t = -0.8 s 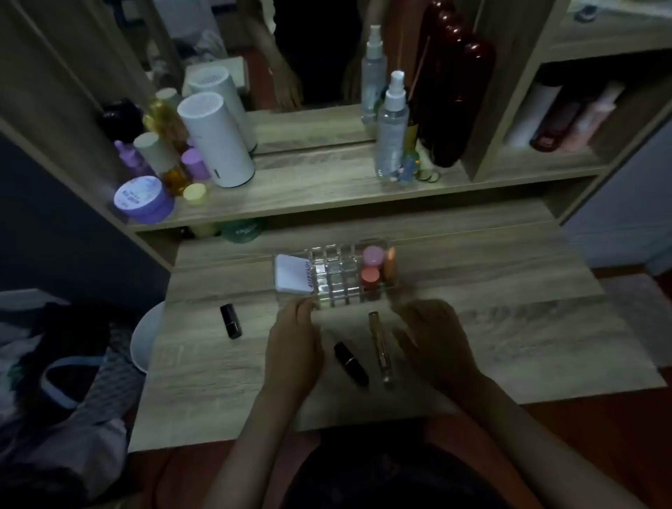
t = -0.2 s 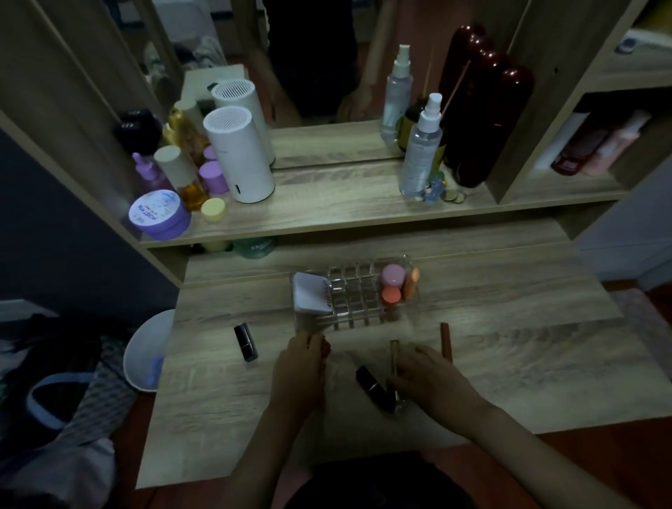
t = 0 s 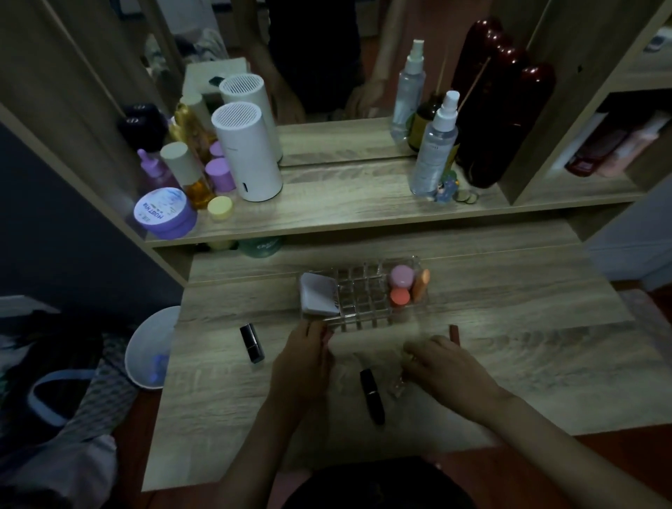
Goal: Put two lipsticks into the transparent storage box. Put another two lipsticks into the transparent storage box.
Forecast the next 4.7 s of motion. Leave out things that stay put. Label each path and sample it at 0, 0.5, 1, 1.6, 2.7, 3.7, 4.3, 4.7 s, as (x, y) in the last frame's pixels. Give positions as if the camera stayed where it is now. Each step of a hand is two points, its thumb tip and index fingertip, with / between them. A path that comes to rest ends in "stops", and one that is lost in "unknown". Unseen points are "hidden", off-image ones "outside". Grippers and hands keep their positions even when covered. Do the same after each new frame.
gold lipstick with silver cap: (401, 380) (379, 253) (369, 256) (361, 263) stops
pink lip gloss tube: hidden (339, 252) (343, 267) stops
slim reddish-brown lipstick: (455, 337) (455, 337) (455, 337) (455, 337) (472, 366) (377, 268) (376, 265) (377, 261)
square black lipstick: (252, 343) (252, 343) (252, 343) (252, 343) (252, 343) (259, 334) (283, 332) (295, 322)
left hand: (331, 339)/(332, 328) (336, 253)/(335, 237) (338, 266)/(341, 252) (341, 272)/(338, 252) (335, 392)/(331, 370) (273, 339)/(254, 328) (287, 336)/(284, 320) (299, 331)/(293, 310)
right hand: (412, 385)/(408, 375) (370, 264)/(376, 247) (364, 268)/(367, 250) (408, 281)/(416, 249) (460, 382)/(464, 336) (389, 267)/(388, 256) (386, 267)/(375, 260) (396, 285)/(391, 264)

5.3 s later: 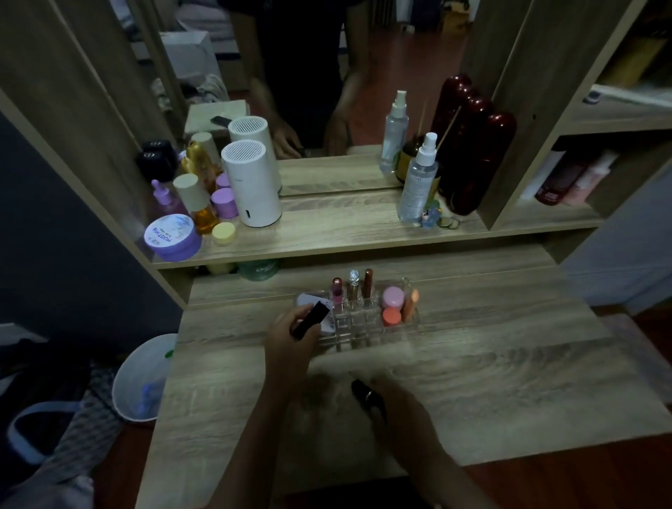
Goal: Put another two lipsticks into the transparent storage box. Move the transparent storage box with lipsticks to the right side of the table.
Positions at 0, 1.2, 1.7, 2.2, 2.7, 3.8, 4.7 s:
square black lipstick: (310, 320) (342, 298) (340, 305) (339, 307) hidden (340, 310) (340, 310)
rounded black lipstick: (368, 399) (355, 300) stops
left hand: (314, 324)/(311, 306) (337, 310)/(338, 291) (334, 312)/(335, 296) (343, 313)/(336, 298) (353, 275)/(352, 264) (317, 281)/(304, 262) (305, 342)/(292, 324)
right hand: (370, 398)/(368, 378) (356, 300)/(355, 297) (360, 294)/(359, 290) (376, 273)/(374, 265) (372, 271)/(367, 270) (415, 266)/(417, 253) (437, 320)/(428, 313)

